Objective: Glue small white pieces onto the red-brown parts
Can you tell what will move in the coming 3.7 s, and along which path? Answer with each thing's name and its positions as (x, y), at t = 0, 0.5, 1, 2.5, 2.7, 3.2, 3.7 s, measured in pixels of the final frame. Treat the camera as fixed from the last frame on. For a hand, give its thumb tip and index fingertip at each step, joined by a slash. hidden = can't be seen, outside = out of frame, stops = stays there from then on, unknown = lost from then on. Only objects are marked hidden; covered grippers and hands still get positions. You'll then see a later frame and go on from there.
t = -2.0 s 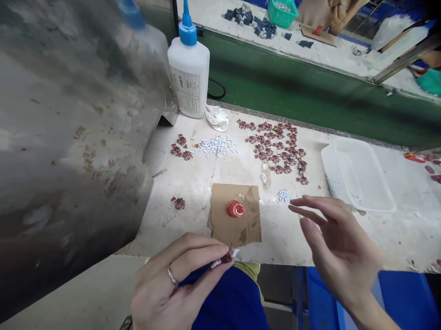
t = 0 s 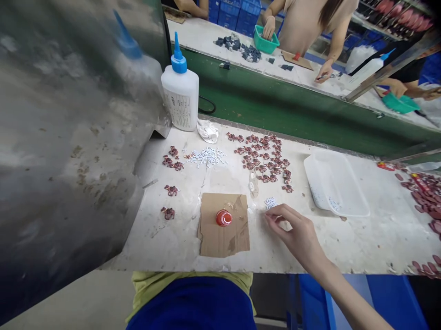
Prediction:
small red-brown part: hidden hidden (202, 249) (206, 247) (213, 255) (215, 256) (217, 260)
tiny white piece: (266, 214) (232, 217) (232, 218) (231, 217) (233, 230) (221, 249) hidden
right hand: (269, 218)/(267, 220) (241, 221)/(232, 222) (240, 220)/(233, 221) (241, 222)/(230, 221) (240, 234)/(232, 234) (232, 255)/(222, 255) (238, 267)/(224, 259)

